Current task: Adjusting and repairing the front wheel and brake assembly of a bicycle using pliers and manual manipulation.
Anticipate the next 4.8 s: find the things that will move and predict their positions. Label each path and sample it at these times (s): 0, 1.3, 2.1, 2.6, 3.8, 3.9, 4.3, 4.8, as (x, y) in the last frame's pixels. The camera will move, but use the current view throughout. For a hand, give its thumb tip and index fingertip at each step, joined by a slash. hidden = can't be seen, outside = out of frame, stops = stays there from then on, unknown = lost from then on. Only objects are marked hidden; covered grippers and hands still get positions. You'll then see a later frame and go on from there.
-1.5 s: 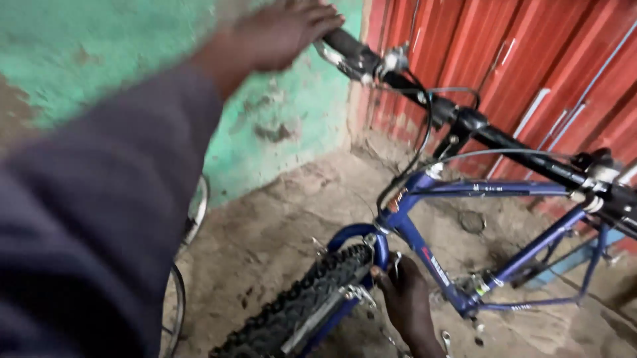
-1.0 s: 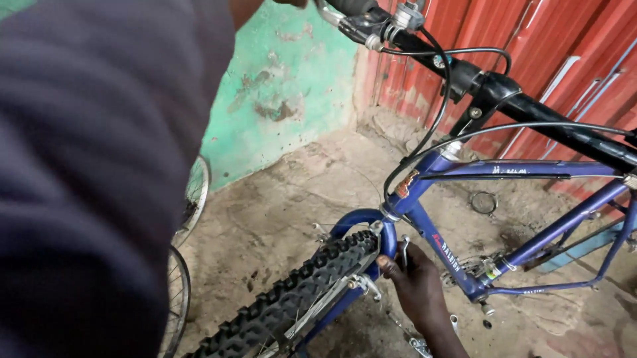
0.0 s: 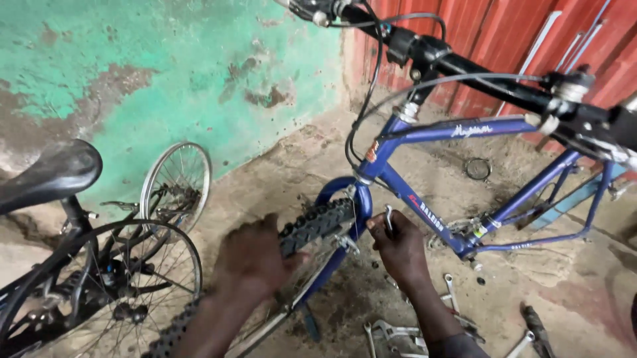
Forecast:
blue Raleigh bicycle: (373, 167) (379, 160) (373, 166) (375, 165) (382, 164) (380, 162) (384, 160) (387, 163)
small silver wrench: (388, 220) (372, 229) (365, 196) (355, 191) (380, 236) (376, 237) (377, 246) (372, 249)
left hand: (303, 257)/(271, 224) (335, 235)/(337, 232) (353, 227)/(358, 231) (357, 245)/(355, 252) (335, 247)/(336, 236) (340, 253)/(337, 238) (332, 235)/(336, 232) (343, 250)/(345, 242)
right hand: (369, 226)/(370, 229) (353, 241)/(354, 244) (345, 195)/(347, 197) (343, 189)/(345, 186) (367, 250)/(360, 242) (363, 248)/(358, 245) (362, 248)/(355, 249) (358, 256)/(352, 254)

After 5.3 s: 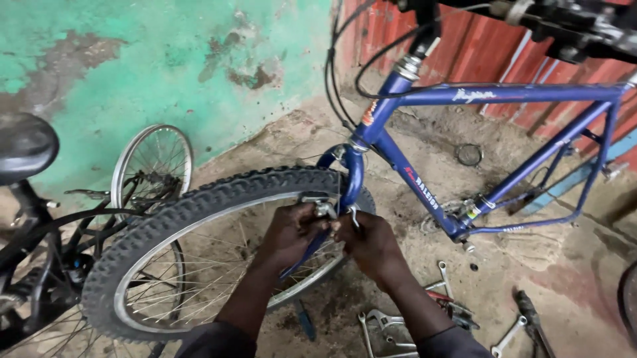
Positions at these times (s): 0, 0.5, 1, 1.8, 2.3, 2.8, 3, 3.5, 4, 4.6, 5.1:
small silver wrench: (354, 218) (358, 218) (351, 224) (350, 222) (353, 223) (364, 213) (360, 211) (363, 213) (362, 223) (365, 226) (352, 239)
left hand: (317, 224)/(315, 224) (316, 222)/(321, 216) (319, 211)/(325, 228) (323, 216)/(330, 229) (325, 215)/(334, 223) (332, 216)/(315, 247) (338, 222)/(338, 233) (303, 221)/(330, 216) (318, 258)/(304, 213) (333, 217)/(315, 224) (326, 209)/(320, 241)
right hand: (342, 238)/(336, 227) (335, 229)/(336, 228) (334, 226)/(327, 232) (335, 225)/(328, 236) (340, 229)/(333, 234) (345, 219)/(341, 222) (342, 215)/(340, 218) (352, 231)/(344, 223) (347, 231)/(349, 234) (349, 235)/(349, 233) (365, 248)/(346, 252)

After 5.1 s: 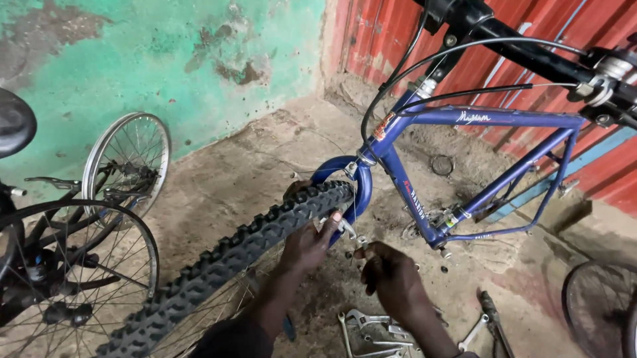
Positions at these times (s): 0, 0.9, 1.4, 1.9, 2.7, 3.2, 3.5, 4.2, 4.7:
small silver wrench: (361, 248) (345, 247) (351, 240) (353, 240) (347, 245) (356, 229) (363, 249) (369, 243) (355, 244)
left hand: (332, 216)/(319, 246) (330, 218)/(315, 230) (332, 214)/(318, 230) (332, 212)/(321, 234) (333, 217)/(321, 235) (321, 234)/(330, 222) (337, 215)/(320, 229) (336, 217)/(319, 233) (336, 215)/(321, 237)
right hand: (374, 257)/(354, 260) (342, 249)/(329, 254) (359, 245)/(348, 252) (368, 250)/(369, 252) (342, 248)/(329, 253) (358, 232)/(365, 235) (349, 244)/(351, 235) (355, 239)/(355, 229) (355, 251)/(355, 260)

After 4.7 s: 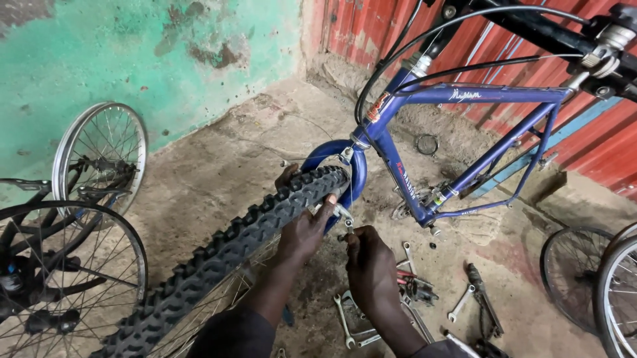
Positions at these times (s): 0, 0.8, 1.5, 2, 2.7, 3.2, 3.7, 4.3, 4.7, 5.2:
small silver wrench: (350, 230) (354, 223) (365, 139) (264, 152) (269, 154) (266, 152) (269, 151) (257, 135) (349, 233) (357, 234)
left hand: (329, 202)/(314, 224) (327, 207)/(319, 213) (332, 201)/(321, 229) (336, 200)/(332, 223) (321, 188)/(299, 165) (333, 196)/(322, 217) (308, 192)/(307, 188) (330, 192)/(320, 203) (325, 193)/(321, 185) (325, 192)/(310, 174)
right hand: (352, 237)/(352, 246) (362, 236)/(364, 229) (354, 234)/(306, 161) (270, 159)/(280, 152) (276, 158)/(288, 156) (279, 153)/(291, 154) (281, 151)/(292, 153) (262, 141)/(267, 140) (342, 236)/(334, 231) (343, 234)/(333, 235)

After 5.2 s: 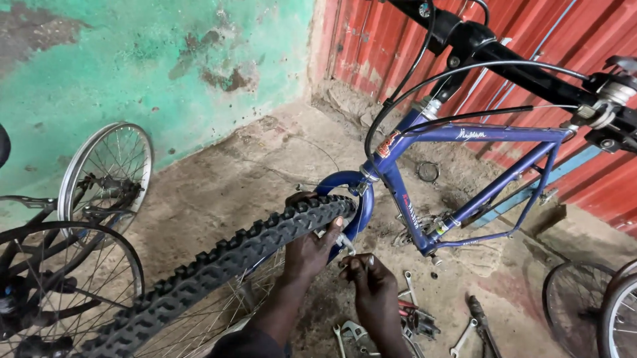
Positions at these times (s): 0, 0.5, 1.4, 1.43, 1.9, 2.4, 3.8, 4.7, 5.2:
small silver wrench: (369, 263) (358, 192) (356, 192) (356, 192) (379, 193) (377, 262) (390, 270) (376, 282) (366, 287)
left hand: (339, 220)/(325, 201) (326, 217)/(316, 200) (337, 221)/(315, 198) (337, 221)/(317, 200) (340, 215)/(324, 250) (320, 220)/(317, 208) (344, 241)/(313, 258) (344, 217)/(334, 216) (346, 215)/(336, 208)
right hand: (355, 262)/(345, 263) (345, 197)/(357, 180) (345, 191)/(356, 184) (346, 191)/(356, 184) (365, 184)/(356, 181) (363, 262)/(354, 257) (372, 265)/(362, 265) (353, 275)/(347, 277) (349, 286)/(349, 263)

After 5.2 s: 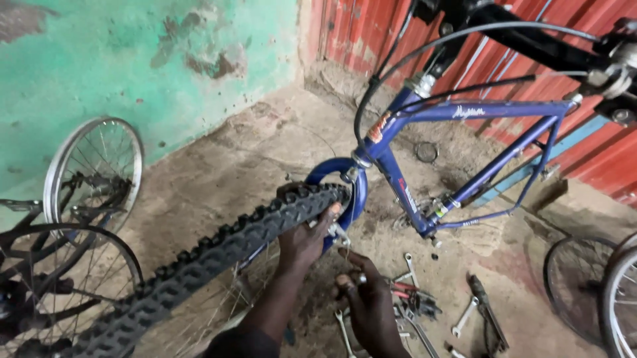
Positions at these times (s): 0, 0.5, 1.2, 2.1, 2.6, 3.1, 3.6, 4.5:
blue Raleigh bicycle: (372, 149) (368, 150) (368, 154) (367, 153) (371, 151) (367, 161) (368, 150) (371, 148)
small silver wrench: (360, 279) (382, 267) (381, 272) (398, 271) (382, 260) (380, 261) (376, 254) (375, 256)
left hand: (335, 207)/(324, 201) (334, 212)/(318, 212) (304, 239)/(329, 203) (334, 210)/(322, 219) (337, 211)/(316, 216) (335, 211)/(319, 210) (336, 207)/(313, 188) (337, 207)/(323, 207)
right hand: (343, 280)/(342, 256) (371, 254)/(359, 291) (361, 265)/(341, 267) (381, 255)/(355, 253) (351, 259)/(347, 252) (351, 263)/(347, 262) (346, 252)/(346, 253) (351, 250)/(346, 254)

